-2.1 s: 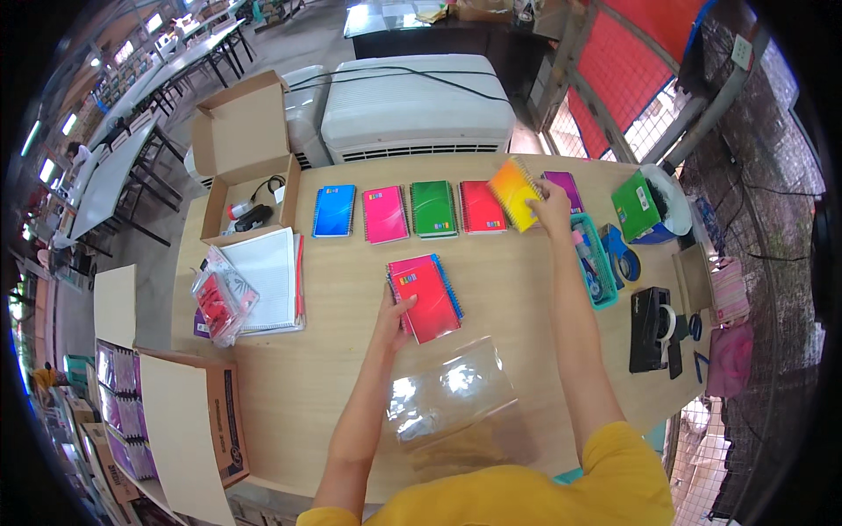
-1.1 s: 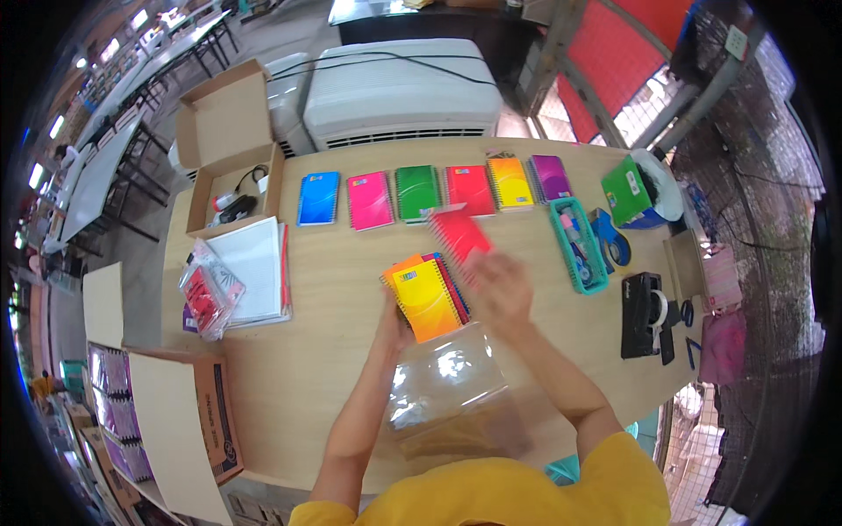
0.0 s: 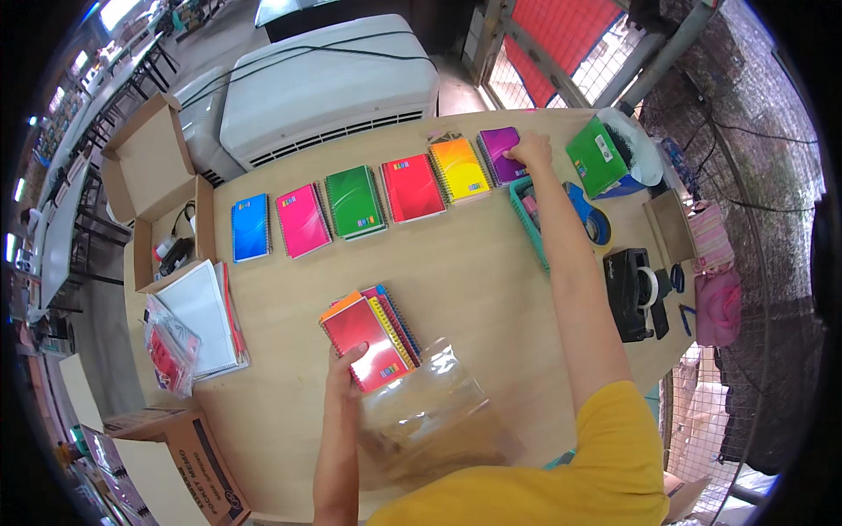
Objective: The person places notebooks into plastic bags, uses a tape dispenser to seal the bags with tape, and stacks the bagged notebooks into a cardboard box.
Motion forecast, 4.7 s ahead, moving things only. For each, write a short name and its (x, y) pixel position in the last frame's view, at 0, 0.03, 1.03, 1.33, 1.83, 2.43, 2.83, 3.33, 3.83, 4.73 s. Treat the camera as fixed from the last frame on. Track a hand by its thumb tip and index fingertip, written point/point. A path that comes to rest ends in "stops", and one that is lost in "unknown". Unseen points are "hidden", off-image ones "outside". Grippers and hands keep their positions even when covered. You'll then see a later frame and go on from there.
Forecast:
stack of colorful spiral notebooks: (374, 335) (375, 335) (386, 331) (379, 334) (394, 351) (433, 441) (456, 500) (474, 514) (439, 437) (442, 440)
red spiral notebook: (366, 345) (366, 345) (374, 341) (371, 342) (391, 352) (431, 426) hidden hidden hidden hidden
purple spiral notebook: (503, 154) (504, 155) (481, 157) (483, 149) (540, 230) outside (437, 521) hidden hidden hidden
left hand: (365, 346)/(360, 324) (365, 346)/(361, 324) (374, 343)/(370, 319) (371, 344)/(363, 320) (384, 358)/(377, 333) (397, 432)/(440, 416) (436, 490)/(453, 450) outside (453, 467)/(413, 422) (448, 460)/(421, 432)
right hand: (505, 155)/(524, 142) (505, 156)/(524, 143) (482, 156)/(515, 139) (481, 142)/(491, 138) (550, 227)/(522, 207) (490, 498)/(453, 486) (434, 500)/(411, 498) (499, 495)/(459, 453) (449, 458)/(458, 397) (431, 459)/(452, 414)

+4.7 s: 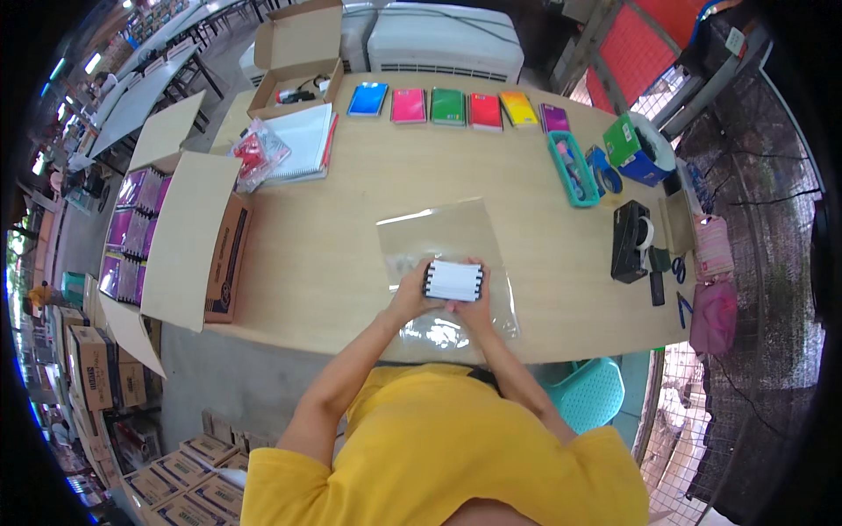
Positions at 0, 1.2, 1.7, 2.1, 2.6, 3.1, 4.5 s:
stack of colorful spiral notebooks: (454, 281) (441, 261) stops
left hand: (452, 304)/(441, 263) (407, 296)/(384, 227) (405, 293)/(387, 231) (407, 263)/(418, 262) (406, 273)/(404, 278) (404, 270)/(412, 274) (426, 318)/(425, 312)
right hand: (437, 303)/(470, 261) (435, 271)/(443, 243) (435, 261)/(442, 221) (482, 258)/(476, 265) (489, 264)/(474, 278) (482, 262)/(471, 274) (472, 312)/(477, 306)

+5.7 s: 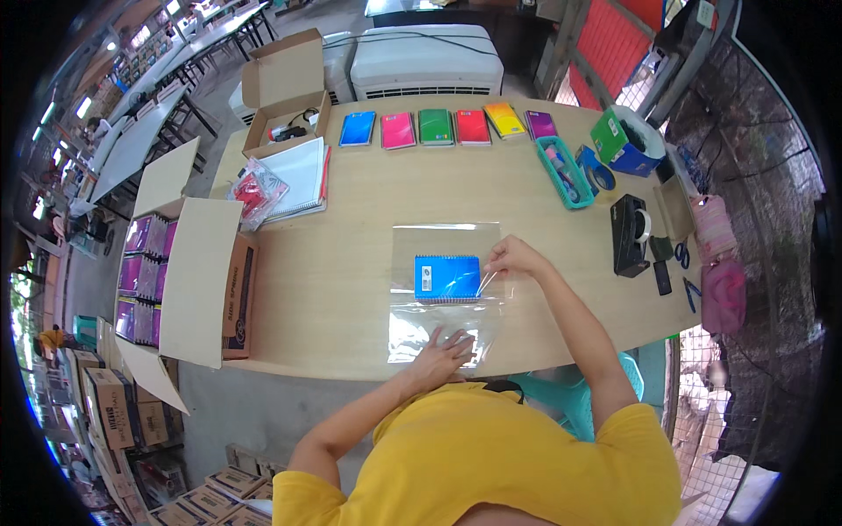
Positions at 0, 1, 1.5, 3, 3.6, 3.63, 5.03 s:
left hand: (464, 375)/(479, 350) (469, 341)/(471, 302) (468, 337)/(474, 305) (465, 337)/(472, 306) (467, 328)/(466, 292) (466, 327)/(466, 291) (470, 307)/(453, 277)
right hand: (488, 270)/(492, 269) (437, 249)/(457, 263) (453, 240)/(458, 241) (463, 239)/(456, 238) (453, 243)/(447, 239) (453, 244)/(447, 241) (455, 289)/(452, 287)

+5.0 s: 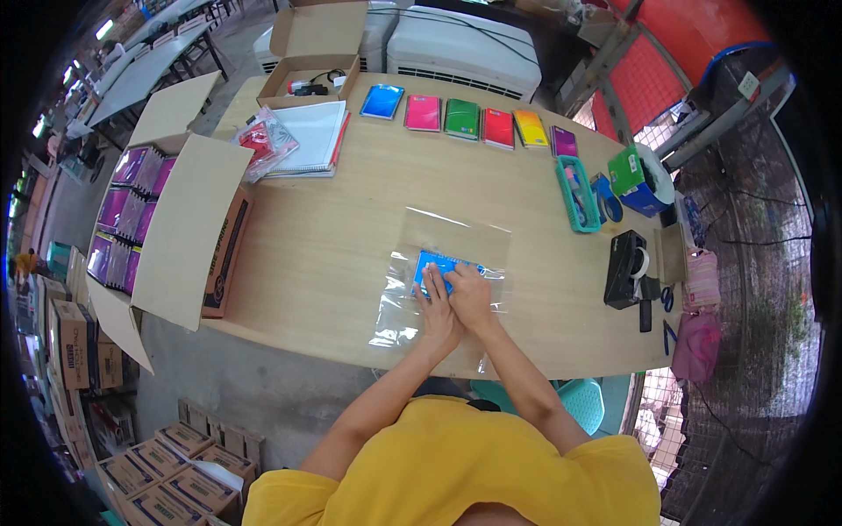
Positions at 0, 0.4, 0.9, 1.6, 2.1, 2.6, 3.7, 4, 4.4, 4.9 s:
stack of colorful spiral notebooks: (447, 276) (449, 280) (453, 281) (447, 280) (447, 281) (438, 275) (447, 281) (445, 280) (443, 279) (471, 293)
clear plastic bag: (445, 281) (446, 283) (450, 283) (444, 281) (447, 282) (440, 275) (445, 283) (443, 282) (440, 281) (463, 292)
left hand: (462, 306)/(451, 272) (421, 323)/(424, 286) (393, 273)/(400, 255) (433, 309)/(458, 281) (427, 317)/(451, 282) (415, 312)/(447, 281) (431, 323)/(457, 287) (426, 320)/(450, 286) (388, 319)/(373, 290) (472, 334)/(439, 287)
right hand: (451, 285)/(449, 282) (453, 304)/(451, 277) (450, 306)/(449, 277) (445, 305)/(477, 270) (457, 303)/(489, 267) (624, 274)/(621, 281) (440, 287)/(433, 231) (447, 288)/(455, 244) (452, 285)/(440, 234) (473, 313)/(494, 268)

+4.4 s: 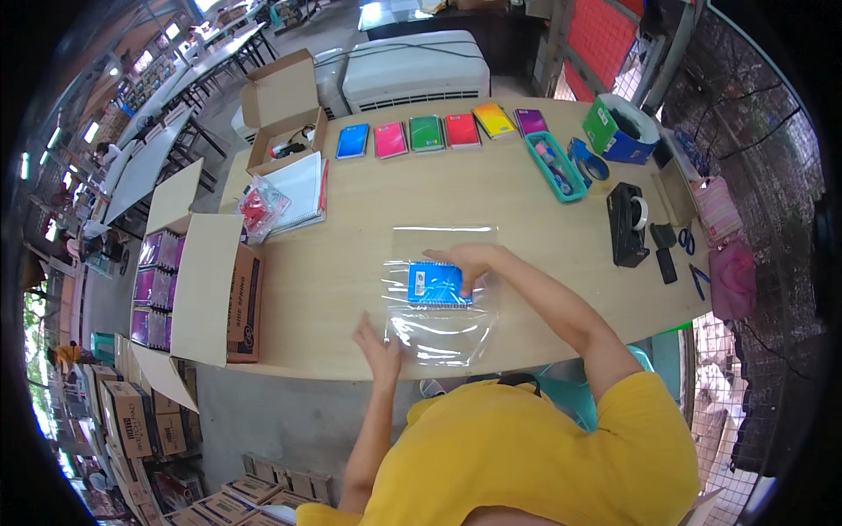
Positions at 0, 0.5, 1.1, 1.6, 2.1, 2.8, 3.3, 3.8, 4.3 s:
stack of colorful spiral notebooks: (439, 284) (457, 289) (523, 316) (520, 321) (527, 339) (533, 339) (533, 338) (542, 333) (535, 330)
clear plastic bag: (438, 287) (452, 290) (523, 316) (520, 321) (527, 339) (533, 339) (533, 338) (542, 333) (535, 330)
left hand: (396, 332)/(377, 308) (471, 328)/(429, 291) (510, 353)/(500, 298) (511, 352)/(501, 301) (512, 347)/(515, 324) (489, 368)/(534, 345) (491, 364)/(537, 346) (531, 353)/(551, 335) (545, 323)/(559, 288)
right hand: (450, 288)/(428, 244) (466, 307)/(476, 260) (503, 337)/(537, 305) (504, 341)/(543, 298) (536, 359)/(536, 332) (550, 337)/(549, 332) (539, 330)/(528, 323) (531, 332)/(566, 271) (530, 329)/(558, 269)

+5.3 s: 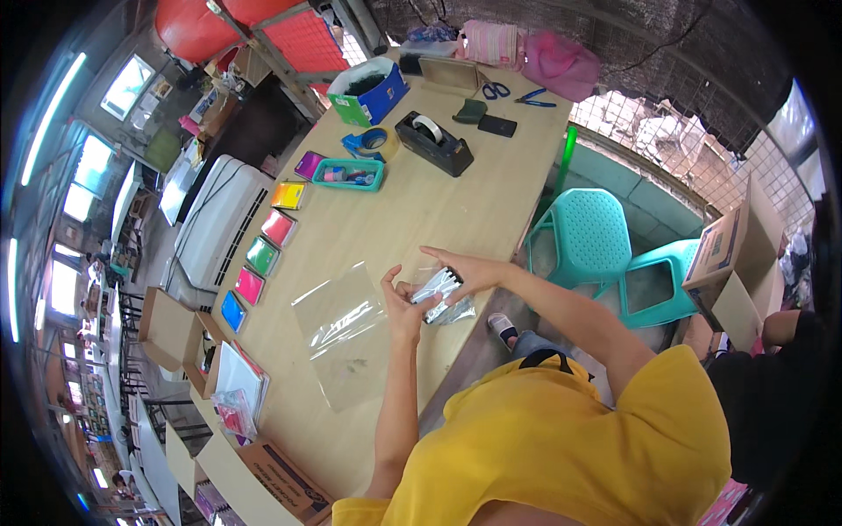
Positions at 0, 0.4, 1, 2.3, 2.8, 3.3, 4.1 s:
stack of colorful spiral notebooks: (441, 295) (440, 294) (447, 297) (457, 286) (457, 283) (442, 280) (448, 269)
clear plastic bag: (441, 295) (440, 294) (447, 297) (457, 286) (457, 284) (441, 279) (448, 268)
left hand: (437, 293)/(402, 268) (435, 301)/(411, 277) (441, 309)/(437, 304) (453, 299)/(449, 292) (465, 290)/(432, 230) (451, 306)/(419, 271) (396, 291)/(358, 246)
right hand: (446, 295)/(423, 240) (442, 296)/(421, 270) (461, 201)/(457, 190) (469, 293)/(481, 300) (468, 321)/(480, 319) (465, 294)/(450, 253) (468, 244)/(455, 195)

